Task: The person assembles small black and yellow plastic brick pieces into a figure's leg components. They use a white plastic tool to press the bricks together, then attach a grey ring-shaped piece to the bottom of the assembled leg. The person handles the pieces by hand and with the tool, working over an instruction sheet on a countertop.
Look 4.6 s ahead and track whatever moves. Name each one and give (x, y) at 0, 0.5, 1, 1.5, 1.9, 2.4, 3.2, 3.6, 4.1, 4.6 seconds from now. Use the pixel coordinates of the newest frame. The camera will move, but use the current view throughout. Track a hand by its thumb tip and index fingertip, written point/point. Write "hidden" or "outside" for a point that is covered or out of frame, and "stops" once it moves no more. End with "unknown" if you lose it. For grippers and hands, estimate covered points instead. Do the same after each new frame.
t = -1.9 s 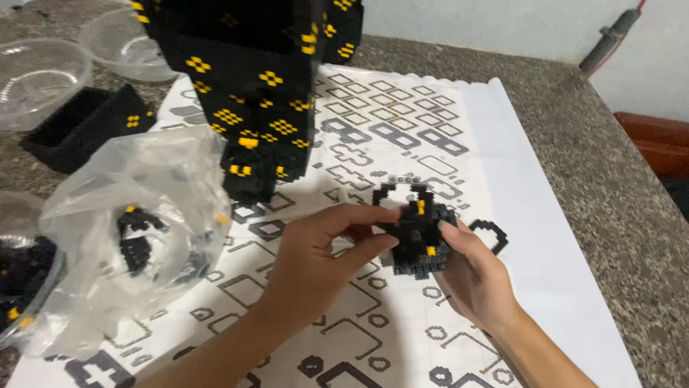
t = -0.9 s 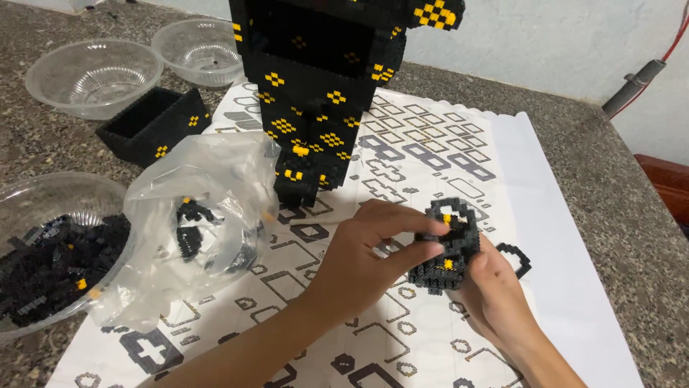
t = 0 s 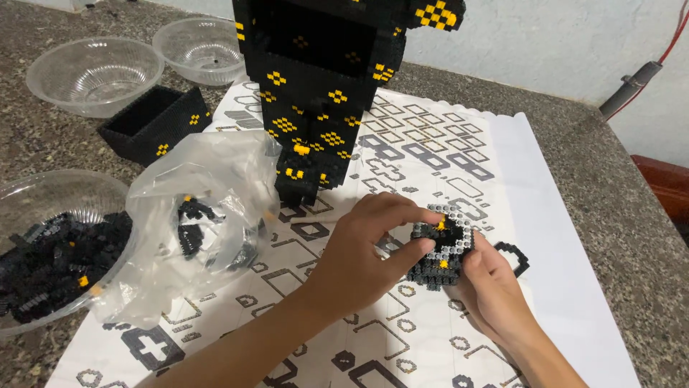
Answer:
black and yellow brick leg assembly: (438, 254) (440, 254) (443, 252) (441, 251) (440, 252) (441, 255) (481, 222) (487, 220) (480, 224) (486, 221)
dark grey brick ring: (442, 230) (444, 235) (448, 233) (449, 242) (450, 244) (450, 247) (422, 221) (430, 233) (427, 257) (441, 244)
left hand: (427, 242)/(436, 219) (429, 247)/(435, 228) (436, 254)/(437, 230) (430, 260)/(443, 216) (429, 262)/(444, 219) (425, 258)/(445, 219) (409, 225)/(417, 223) (416, 251)/(421, 229) (425, 278)/(427, 258) (427, 258)/(432, 218)
right hand: (473, 251)/(438, 232) (463, 247)/(434, 234) (466, 248)/(438, 233) (442, 269)/(439, 225) (442, 276)/(439, 226) (443, 275)/(438, 229) (481, 235)/(488, 200) (482, 230)/(490, 198) (478, 230)/(482, 201) (484, 228)/(487, 202)

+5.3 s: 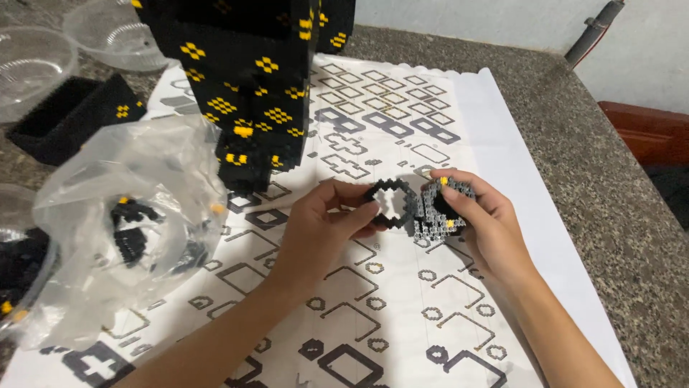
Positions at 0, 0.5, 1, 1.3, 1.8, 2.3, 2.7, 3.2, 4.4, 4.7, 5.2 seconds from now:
black and yellow brick leg assembly: (442, 208) (441, 203) (438, 203) (436, 203) (437, 205) (441, 206) (439, 207) (426, 210) (415, 223) stops
dark grey brick ring: (392, 204) (391, 200) (393, 196) (393, 197) (389, 195) (397, 189) (404, 189) (404, 196) (415, 211) stops
left hand: (378, 208)/(372, 190) (378, 215)/(370, 199) (376, 216)/(377, 191) (375, 213)/(371, 189) (371, 214)/(369, 177) (381, 215)/(379, 170) (388, 215)/(384, 162) (395, 224)/(388, 180) (398, 219)/(402, 191) stops
right hand: (445, 193)/(432, 175) (448, 183)/(427, 185) (452, 180)/(427, 184) (453, 183)/(433, 177) (446, 183)/(433, 173) (451, 217)/(434, 179) (443, 216)/(429, 180) (409, 237)/(408, 194) (403, 248)/(404, 209) (404, 243)/(404, 204) (404, 253)/(410, 170)

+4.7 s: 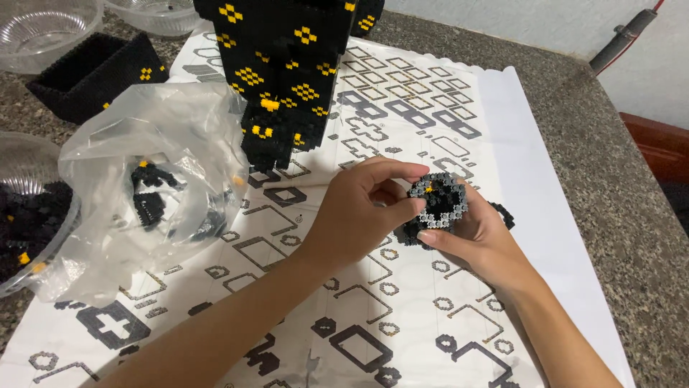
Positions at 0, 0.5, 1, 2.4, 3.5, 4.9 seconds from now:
black and yellow brick leg assembly: (433, 212) (435, 212) (435, 212) (453, 199) (465, 194) (465, 197)
dark grey brick ring: (438, 199) (438, 199) (440, 199) (459, 177) (457, 178) (457, 187)
small white plastic mallet: (305, 184) (305, 184) (305, 184) (475, 169) (467, 188) (447, 176)
left hand: (419, 202)/(427, 176) (419, 203)/(428, 173) (422, 194)/(423, 180) (425, 195)/(439, 168) (428, 205)/(426, 234) (419, 206)/(431, 209)
right hand: (422, 231)/(424, 192) (422, 240)/(435, 158) (427, 232)/(444, 182) (429, 221)/(468, 146) (437, 211)/(463, 173) (429, 213)/(470, 163)

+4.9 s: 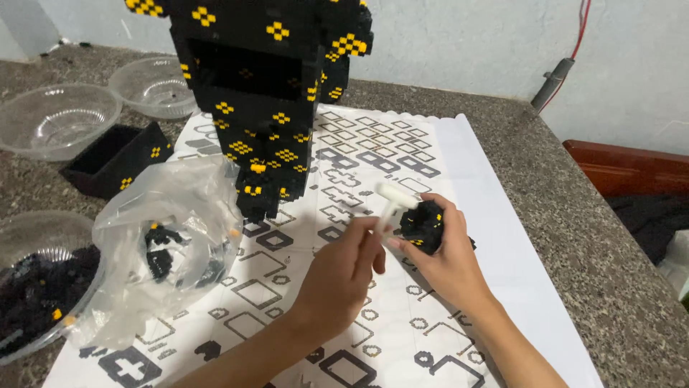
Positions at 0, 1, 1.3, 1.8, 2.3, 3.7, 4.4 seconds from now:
black and yellow brick leg assembly: (423, 226) (422, 225) (421, 225) (421, 227) (419, 228) (402, 256) (403, 254)
dark grey brick ring: (416, 219) (410, 220) (408, 221) (407, 221) (405, 224) (396, 238) (397, 237)
small white plastic mallet: (388, 211) (393, 220) (365, 201) (362, 198) (386, 215) (387, 232) (389, 230)
left hand: (378, 236)/(391, 238) (380, 243)/(391, 252) (362, 229)/(377, 221) (360, 229)/(371, 248) (371, 242)/(366, 265) (389, 243)/(387, 232) (391, 244)/(386, 228)
right hand: (396, 243)/(423, 199) (408, 242)/(424, 193) (411, 241)/(427, 192) (409, 241)/(426, 192) (406, 243)/(422, 194) (379, 267)/(396, 213) (382, 263)/(400, 213)

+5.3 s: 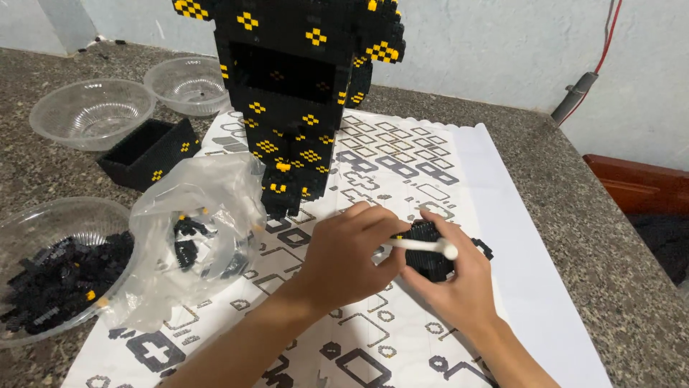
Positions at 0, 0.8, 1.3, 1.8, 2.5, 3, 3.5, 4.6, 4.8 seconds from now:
black and yellow brick leg assembly: (425, 251) (434, 256) (430, 253) (432, 243) (438, 239) (435, 236) (436, 233) (440, 245) (431, 253)
dark grey brick ring: (412, 235) hidden hidden (415, 231) (423, 225) (422, 223) (422, 220) (428, 227) (424, 234)
small white plastic mallet: (422, 246) (437, 313) (423, 305) (405, 217) (405, 225) (393, 193) (400, 200) (407, 204) (411, 211)
left hand: (394, 244)/(402, 231) (400, 258)/(426, 261) (411, 248)/(411, 253) (392, 232)/(394, 239) (394, 241)/(393, 252) (384, 221)/(397, 227) (384, 236)/(392, 205) (384, 221)/(397, 211) (388, 228)/(407, 209)
right hand: (401, 259)/(422, 214) (410, 277)/(440, 223) (398, 273)/(414, 226) (414, 250)/(427, 217) (419, 254)/(431, 214) (417, 251)/(435, 210) (420, 252)/(440, 202) (432, 255)/(433, 215) (442, 255)/(423, 227)

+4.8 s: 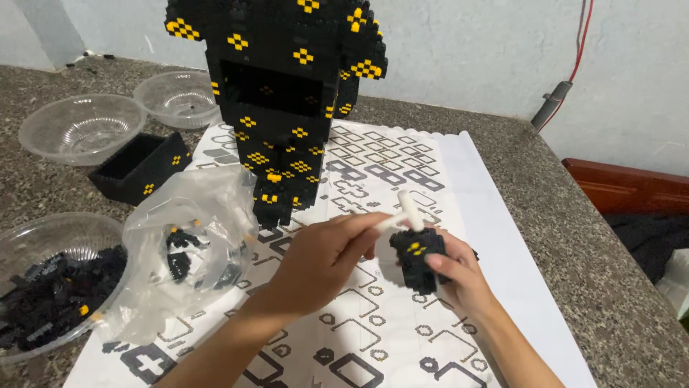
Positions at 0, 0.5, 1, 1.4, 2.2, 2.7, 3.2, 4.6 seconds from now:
black and yellow brick leg assembly: (418, 258) (425, 263) (425, 264) (407, 270) (396, 272) (395, 274) (397, 263) (407, 271)
dark grey brick ring: (411, 239) (422, 240) (422, 243) (407, 249) (397, 255) (396, 256) (396, 241) (415, 252)
small white plastic mallet: (396, 219) (401, 226) (393, 219) (363, 235) (301, 268) (301, 268) (301, 268) hidden
left hand: (375, 234)/(393, 217) (382, 238)/(399, 225) (374, 231)/(381, 223) (404, 270)/(410, 243) (400, 273)/(403, 255) (394, 263)/(403, 254) (392, 252)/(394, 238) (400, 260)/(403, 252)
right hand: (428, 259)/(410, 233) (428, 255)/(411, 229) (421, 271)/(408, 240) (409, 263)/(399, 223) (412, 273)/(407, 248) (411, 269)/(411, 250) (395, 279)/(413, 207) (404, 289)/(399, 233)

